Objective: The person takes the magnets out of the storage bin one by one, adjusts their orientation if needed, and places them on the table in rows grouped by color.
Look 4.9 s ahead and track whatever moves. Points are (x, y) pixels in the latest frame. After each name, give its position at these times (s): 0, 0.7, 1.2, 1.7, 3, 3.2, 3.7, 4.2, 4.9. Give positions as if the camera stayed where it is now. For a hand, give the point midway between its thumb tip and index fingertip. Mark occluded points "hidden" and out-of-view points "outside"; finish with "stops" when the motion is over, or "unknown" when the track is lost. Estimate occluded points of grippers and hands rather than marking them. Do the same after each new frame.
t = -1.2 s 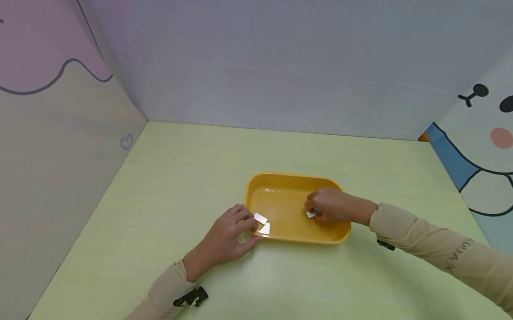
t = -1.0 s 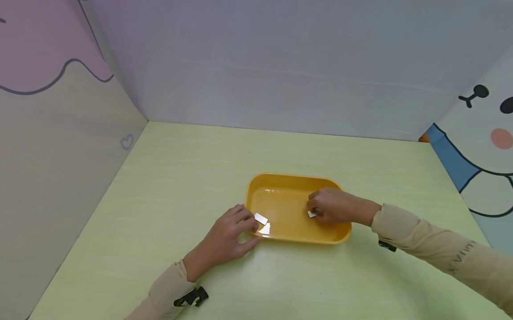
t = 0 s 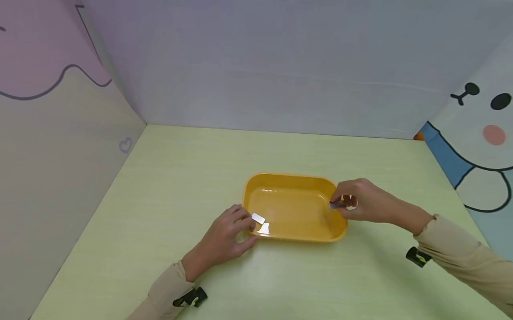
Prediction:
silver rectangular magnet: (337, 204) (357, 204) (360, 209) (359, 215) (355, 226) stops
right hand: (334, 209) (354, 209) (356, 215) (355, 220) (352, 229) (352, 229) (355, 230) (356, 230) (351, 212)

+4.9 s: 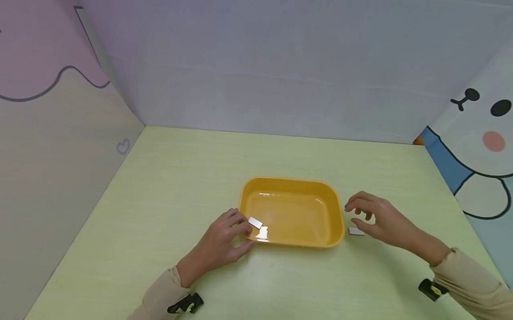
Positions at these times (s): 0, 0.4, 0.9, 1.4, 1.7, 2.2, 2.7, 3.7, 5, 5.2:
right hand: (349, 218) (336, 211) (315, 210) (298, 211) (293, 213) (281, 214) (270, 215) (254, 223) (254, 227) (253, 228)

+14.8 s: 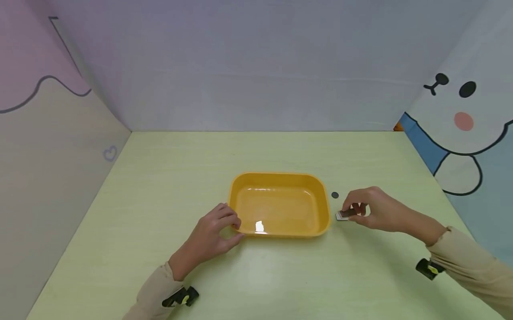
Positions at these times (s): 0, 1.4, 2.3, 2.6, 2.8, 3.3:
silver rectangular magnet: (348, 212) (383, 210) (384, 220) (383, 217) (382, 218) (378, 218)
right hand: (344, 218) (380, 214) (382, 222) (380, 222) (380, 221) (375, 221)

